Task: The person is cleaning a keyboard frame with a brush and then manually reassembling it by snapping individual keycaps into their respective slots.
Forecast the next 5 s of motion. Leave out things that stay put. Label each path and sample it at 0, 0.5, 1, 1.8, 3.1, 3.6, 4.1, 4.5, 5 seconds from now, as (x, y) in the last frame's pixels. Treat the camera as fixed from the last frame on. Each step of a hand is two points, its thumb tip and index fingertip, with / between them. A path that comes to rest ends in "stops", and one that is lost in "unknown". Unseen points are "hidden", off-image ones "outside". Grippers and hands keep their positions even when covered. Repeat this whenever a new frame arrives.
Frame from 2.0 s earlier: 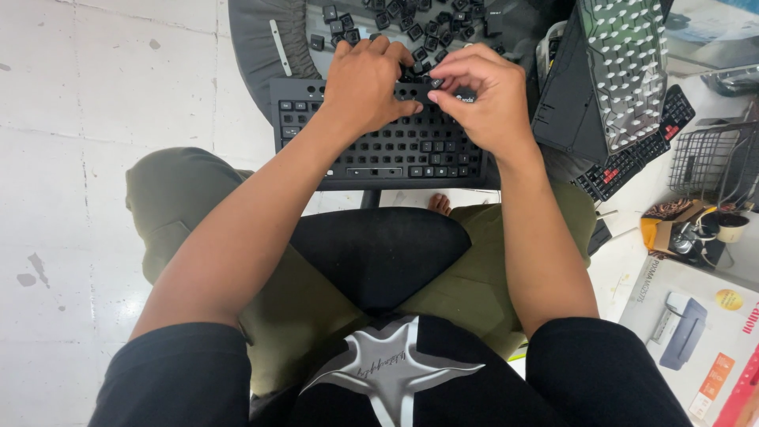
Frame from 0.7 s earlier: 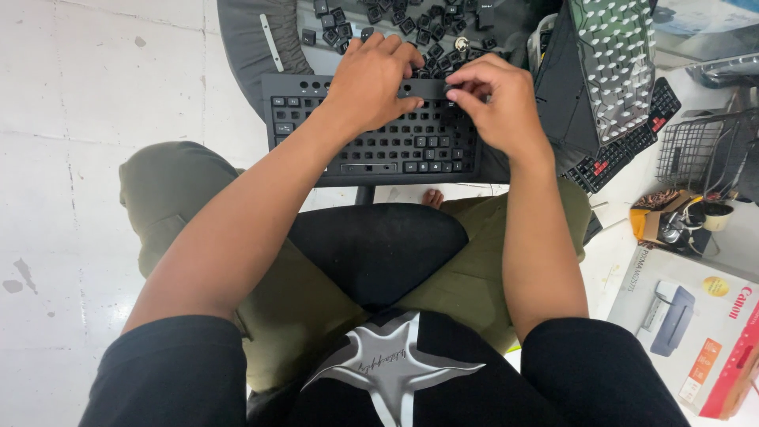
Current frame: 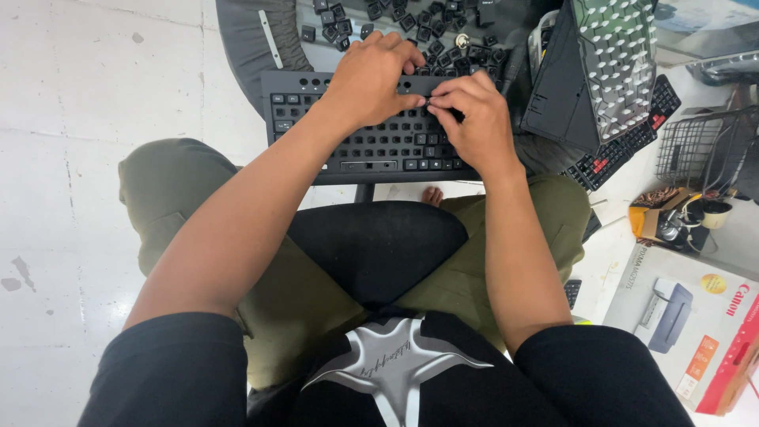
black keycap: hidden hidden hidden hidden hidden hidden hidden (453, 14) (393, 49)
left hand: (418, 103)/(418, 64) (416, 100)/(417, 64) (416, 100)/(415, 62) (416, 100)/(415, 63) (414, 99)/(414, 63) (416, 101)/(415, 64) (348, 21)/outside (330, 21)/(322, 3) (386, 49)/(389, 48)
right hand: (428, 107)/(432, 104) (426, 105)/(427, 99) (433, 104)/(429, 97) (427, 111)/(426, 97) (426, 109)/(422, 97) (432, 102)/(429, 103) (482, 17)/(476, 6) (458, 9)/outside (397, 50)/(395, 36)

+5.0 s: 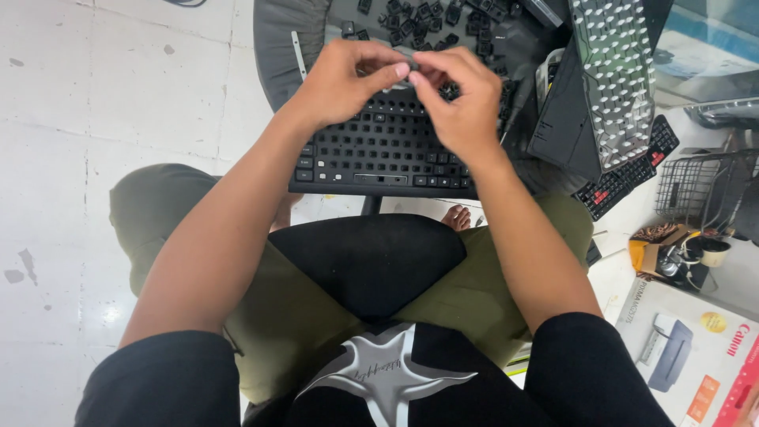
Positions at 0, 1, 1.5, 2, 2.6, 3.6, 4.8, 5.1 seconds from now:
black keycap: (410, 69) (368, 97) (362, 118) stops
black keycap: hidden hidden hidden hidden (461, 35) (403, 76) (337, 110) (339, 112)
left hand: (406, 67)/(408, 67) (366, 94)/(376, 93) (357, 113)/(355, 75) (361, 116)/(354, 78) (360, 114)/(351, 73) (399, 74)/(408, 90) (333, 106)/(325, 81) (336, 109)/(326, 82)
right hand: (416, 69)/(415, 55) (362, 101)/(364, 95) (358, 121)/(361, 119) (359, 123)/(365, 121) (457, 40)/(451, 26) (396, 78)/(408, 67) (333, 118)/(336, 114) (333, 116)/(339, 114)

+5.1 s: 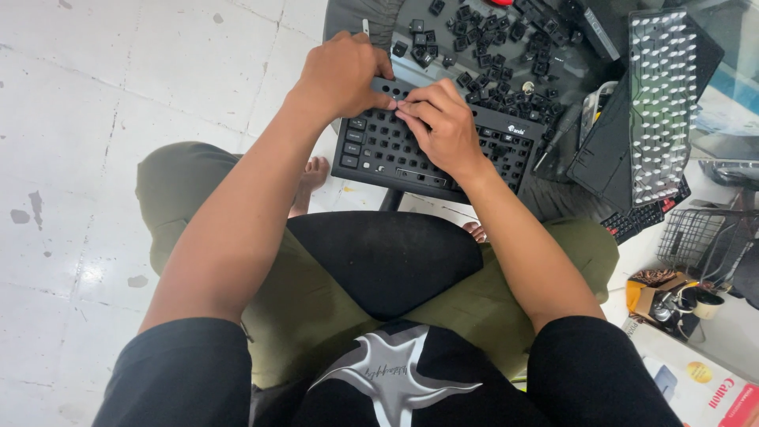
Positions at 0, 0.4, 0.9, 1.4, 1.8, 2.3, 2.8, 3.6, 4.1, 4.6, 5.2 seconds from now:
left hand: (392, 103)/(387, 76) (391, 91)/(386, 77) (391, 91)/(384, 76) (392, 92)/(385, 79) (391, 90)/(385, 78) (394, 99)/(387, 77) (387, 103)/(387, 78) (408, 69)/(397, 55) (418, 49)/(411, 37) (428, 51)/(424, 40) (435, 101)/(436, 84)
right hand: (394, 110)/(402, 109) (394, 111)/(401, 107) (394, 111)/(402, 107) (398, 110)/(402, 107) (393, 113)/(400, 111) (394, 119)/(406, 114) (456, 83)/(452, 85) (553, 44)/(548, 33) (535, 43)/(532, 27) (502, 69)/(508, 49) (493, 62)/(494, 51)

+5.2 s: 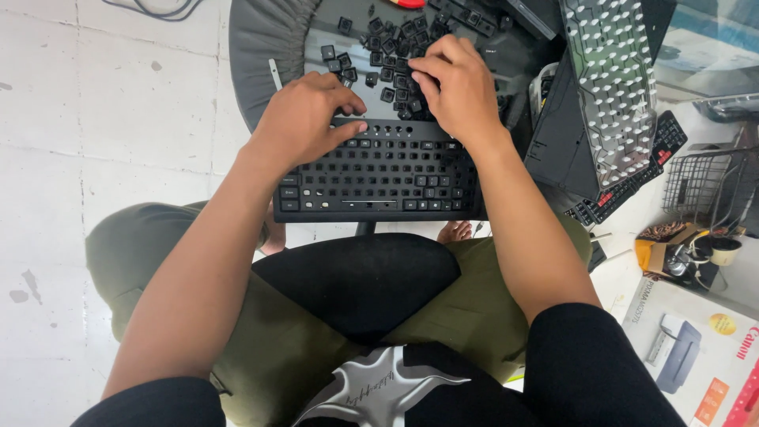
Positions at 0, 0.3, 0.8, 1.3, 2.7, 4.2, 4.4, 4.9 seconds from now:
black screwdriver: (499, 137) (499, 137) (499, 137) (499, 137) (499, 137) (498, 84) (499, 79) hidden
left hand: (362, 129)/(360, 110) (360, 112)/(357, 99) (359, 87)/(350, 72) (366, 229)/(406, 123) (371, 222)/(413, 134) (377, 208)/(407, 130) (380, 206)/(404, 131) (387, 183)/(394, 119)
right hand: (415, 74)/(412, 63) (430, 67)/(424, 46) (479, 98)/(459, 110) (484, 101)/(463, 117) (521, 91)/(497, 106) (499, 90)/(510, 72) (501, 94)/(518, 75) (485, 96)/(475, 88)

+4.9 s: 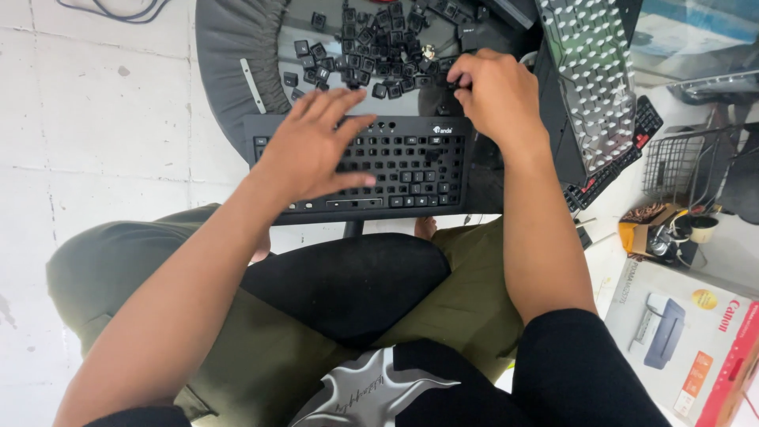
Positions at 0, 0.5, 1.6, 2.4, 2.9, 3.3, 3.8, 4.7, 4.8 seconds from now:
black keycap: (457, 83) (432, 71) (340, 112) (286, 145) (286, 147) (287, 148) (290, 145) stops
left hand: (371, 181)/(373, 115) (268, 37)/(269, 21) (340, 113)/(338, 111) (294, 140)/(247, 97) (293, 141)/(248, 97) (294, 139)/(249, 98) (290, 140)/(245, 96) (295, 55)/(275, 54) (295, 55)/(277, 52)
right hand: (465, 87)/(454, 79) (435, 80)/(429, 66) (339, 116)/(335, 109) (286, 153)/(283, 150) (286, 154)/(289, 155) (285, 154)/(289, 158) (300, 159)/(295, 153) (406, 83)/(405, 71) (410, 72)/(407, 64)

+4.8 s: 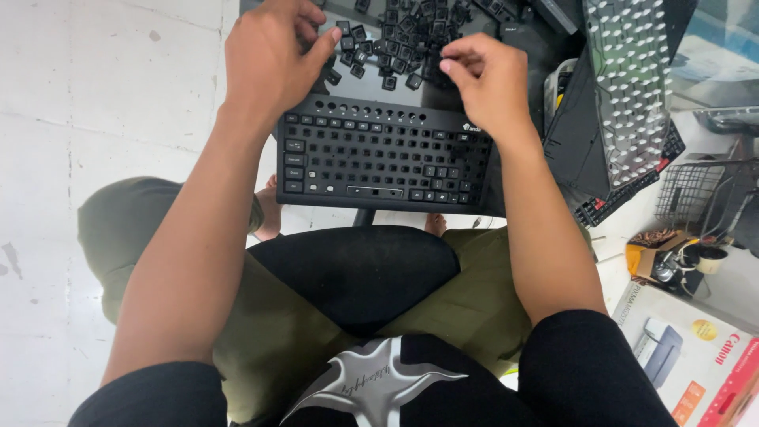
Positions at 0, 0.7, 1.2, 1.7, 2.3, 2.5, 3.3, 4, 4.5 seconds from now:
black keycap: hidden hidden hidden (430, 51) (424, 58) (423, 59) (426, 78) (409, 178) (425, 137)
left hand: (334, 31)/(316, 25) (363, 52)/(357, 35) (360, 51)/(358, 31) (339, 49)/(347, 31) (372, 59)/(377, 36) (372, 53)/(378, 22) (367, 55)/(367, 34) (360, 61)/(353, 49) (360, 63)/(352, 53)
right hand: (445, 62)/(443, 53) (449, 79)/(444, 78) (416, 69)/(413, 56) (435, 57)/(428, 43) (421, 73)/(420, 45) (417, 73)/(418, 50) (423, 86)/(428, 68) (412, 183)/(409, 170) (428, 142)/(425, 131)

